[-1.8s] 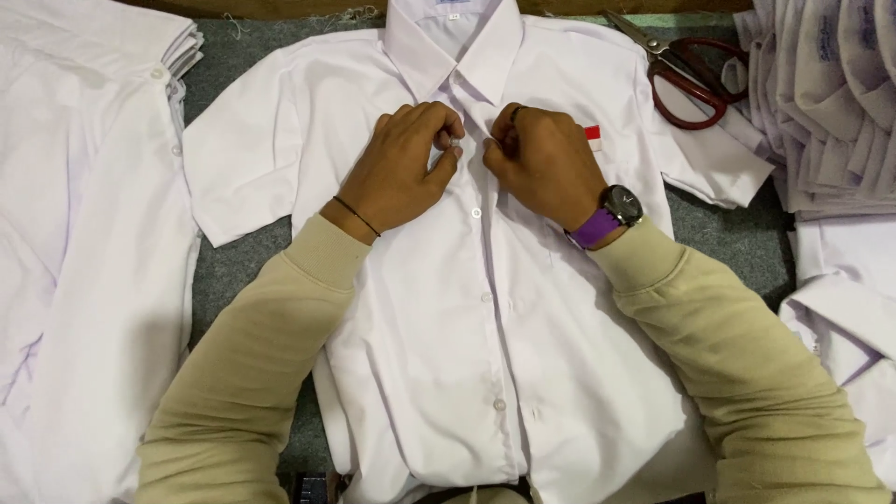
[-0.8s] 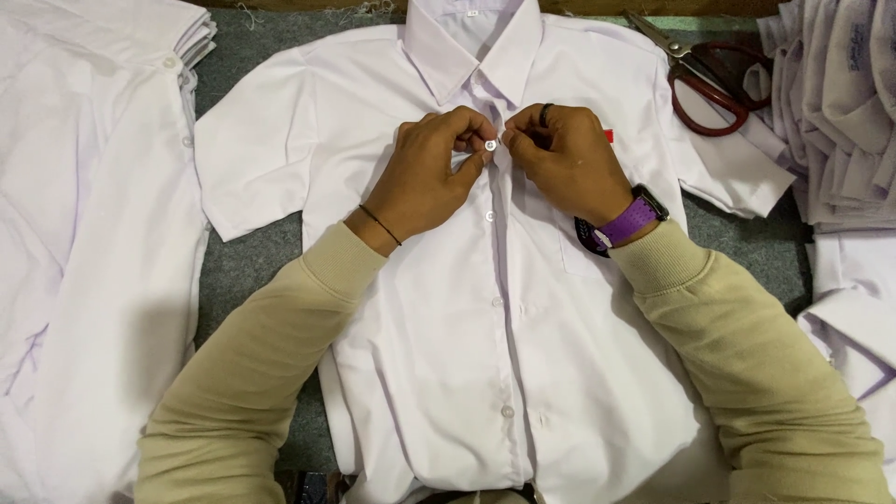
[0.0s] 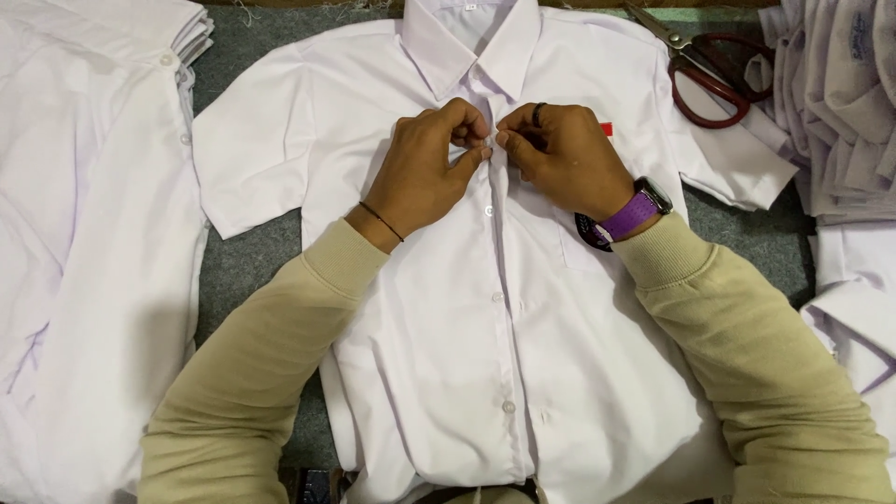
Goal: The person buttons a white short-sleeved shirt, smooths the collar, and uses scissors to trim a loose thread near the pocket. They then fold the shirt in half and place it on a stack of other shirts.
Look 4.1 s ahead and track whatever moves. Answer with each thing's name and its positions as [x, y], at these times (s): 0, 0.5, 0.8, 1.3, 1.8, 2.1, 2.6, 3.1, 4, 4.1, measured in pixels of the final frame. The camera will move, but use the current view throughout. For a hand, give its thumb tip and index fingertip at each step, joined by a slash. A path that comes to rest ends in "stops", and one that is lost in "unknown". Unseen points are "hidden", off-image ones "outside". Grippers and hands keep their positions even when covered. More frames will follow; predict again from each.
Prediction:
left hand: [482, 151]/[483, 138] [486, 143]/[485, 136] [472, 134]/[475, 135] [473, 132]/[467, 135] [477, 132]/[467, 135] [479, 144]/[477, 126] [469, 153]/[476, 122] [466, 147]/[473, 122] [458, 160]/[453, 160] [461, 164]/[453, 161]
right hand: [506, 135]/[497, 136] [494, 155]/[492, 140] [489, 152]/[489, 138] [486, 154]/[497, 138] [488, 154]/[488, 140] [492, 147]/[497, 133] [496, 145]/[487, 130] [490, 149]/[498, 140] [512, 140]/[512, 144] [514, 139]/[513, 144]

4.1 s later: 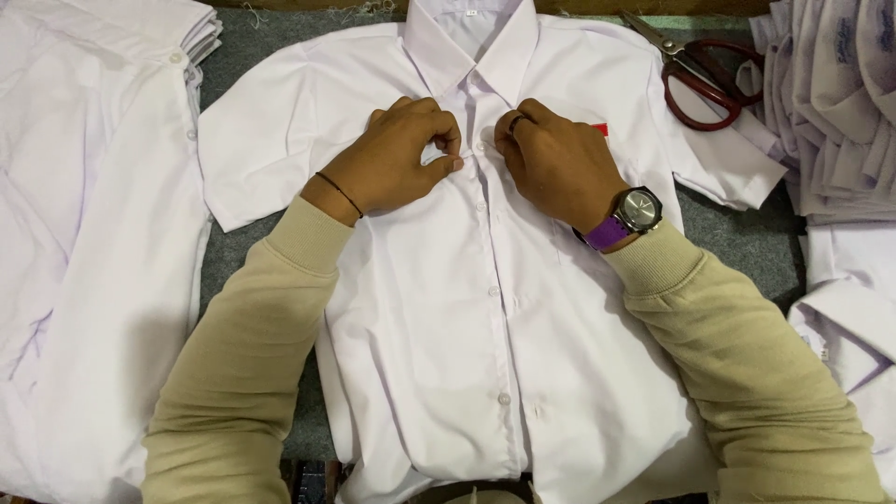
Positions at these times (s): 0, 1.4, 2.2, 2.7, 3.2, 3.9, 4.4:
left hand: [459, 163]/[452, 161] [528, 264]/[526, 271] [496, 327]/[471, 333] [487, 296]/[473, 298] [538, 319]/[510, 352] [548, 474]/[514, 467] [532, 500]/[549, 503]
right hand: [511, 140]/[510, 146] [462, 76]/[482, 63] [466, 71]/[487, 62] [468, 75]/[488, 57] stops

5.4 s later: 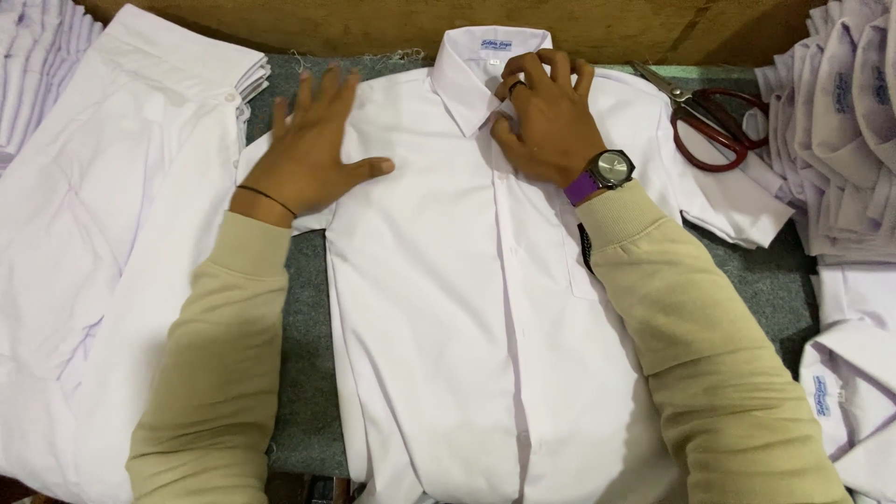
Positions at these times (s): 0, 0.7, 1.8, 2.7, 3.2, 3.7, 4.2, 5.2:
red-handled scissors: [697, 112] [697, 112] [697, 112] [697, 112] [697, 112] [697, 112] [730, 119] hidden
left hand: [394, 162]/[357, 74] [500, 113]/[491, 111] [456, 90]/[471, 51] [461, 91]/[474, 61] [442, 92]/[469, 72] [464, 59]/[473, 79] [457, 62]/[436, 70] [446, 63]/[442, 75]
right hand: [504, 117]/[510, 101] [529, 113]/[536, 107] [540, 69]/[556, 82] [559, 69]/[575, 48] [540, 83]/[558, 68] [516, 61]/[545, 71] [624, 41]/[640, 46] [712, 124]/[723, 126]

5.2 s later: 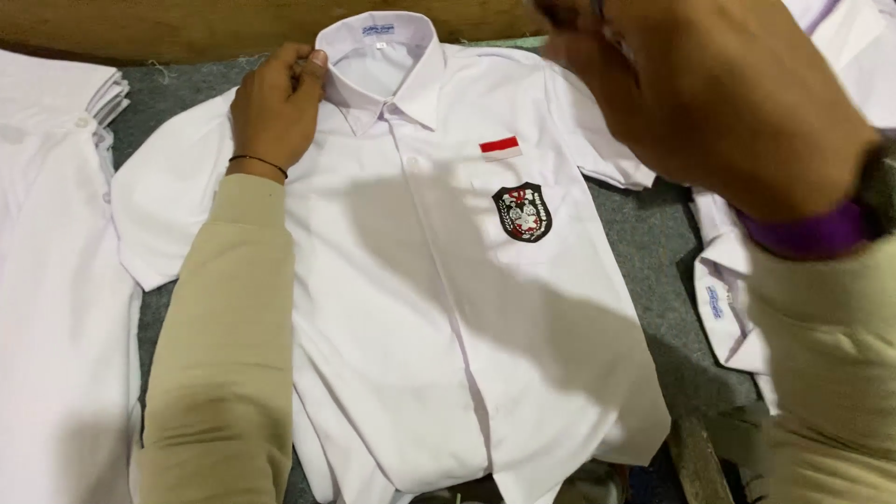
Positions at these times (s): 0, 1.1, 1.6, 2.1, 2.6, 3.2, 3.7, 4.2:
left hand: [320, 59]/[319, 72] [299, 73]/[283, 52] [242, 75]/[228, 71] [267, 71]/[252, 39] [429, 243]/[452, 227] [487, 306]/[474, 321] [485, 492]/[475, 487] [476, 291]/[477, 284]
right hand: [571, 82]/[581, 83] [592, 171]/[586, 164] [577, 71]/[571, 58] [577, 69]/[578, 55] [394, 97]/[397, 73] [402, 93]/[405, 83] [402, 88]/[405, 78] [401, 88]/[398, 64]

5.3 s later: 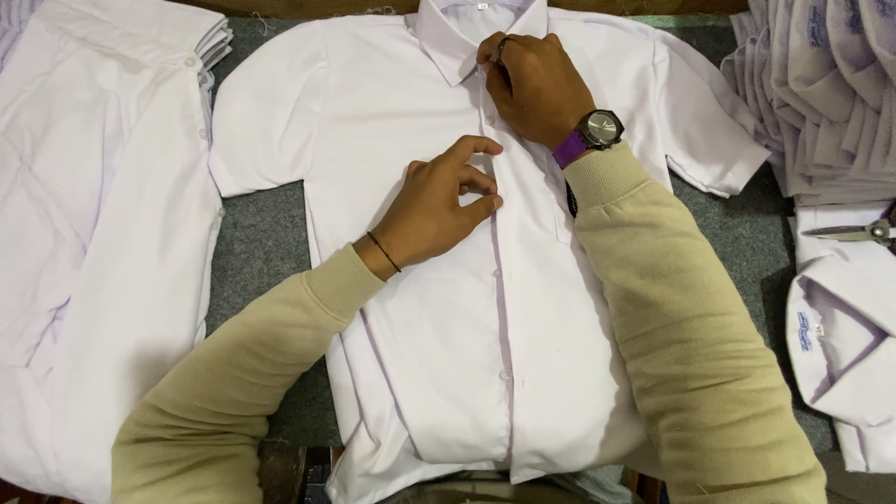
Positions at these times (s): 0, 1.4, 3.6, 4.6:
red-handled scissors: [878, 231] [878, 231] hidden [823, 279]
left hand: [496, 201]/[500, 158] [498, 190]/[489, 158] [495, 207]/[509, 188] [496, 191]/[505, 168]

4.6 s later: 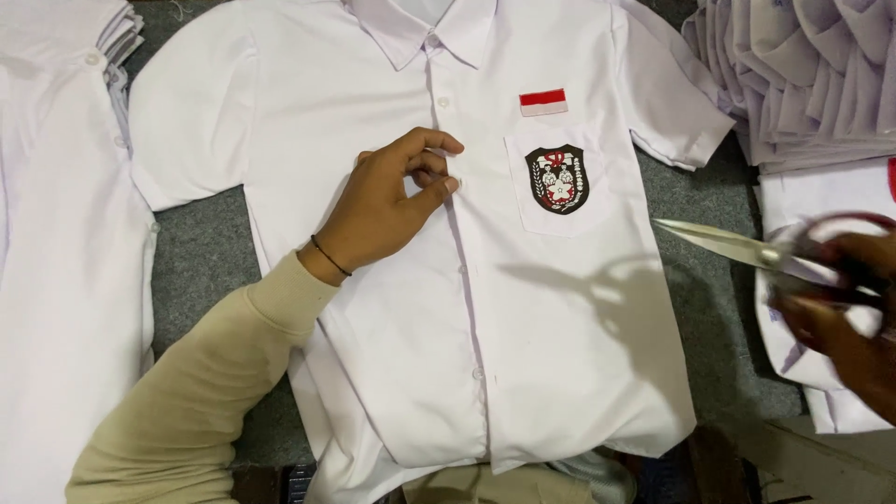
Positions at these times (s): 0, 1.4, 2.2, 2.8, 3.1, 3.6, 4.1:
red-handled scissors: [787, 260] [548, 177] stops
left hand: [451, 183]/[458, 158] [454, 177]/[438, 143] [444, 161]/[449, 143] [427, 135]/[446, 141] [443, 159]/[454, 145] [465, 187]/[452, 155] [464, 188]/[450, 141]
right hand: [739, 279]/[754, 236] [564, 197]/[559, 148] [560, 189]/[558, 142] [559, 193]/[557, 143] [564, 188]/[561, 142] [564, 188]/[558, 138] [561, 201]/[559, 142]

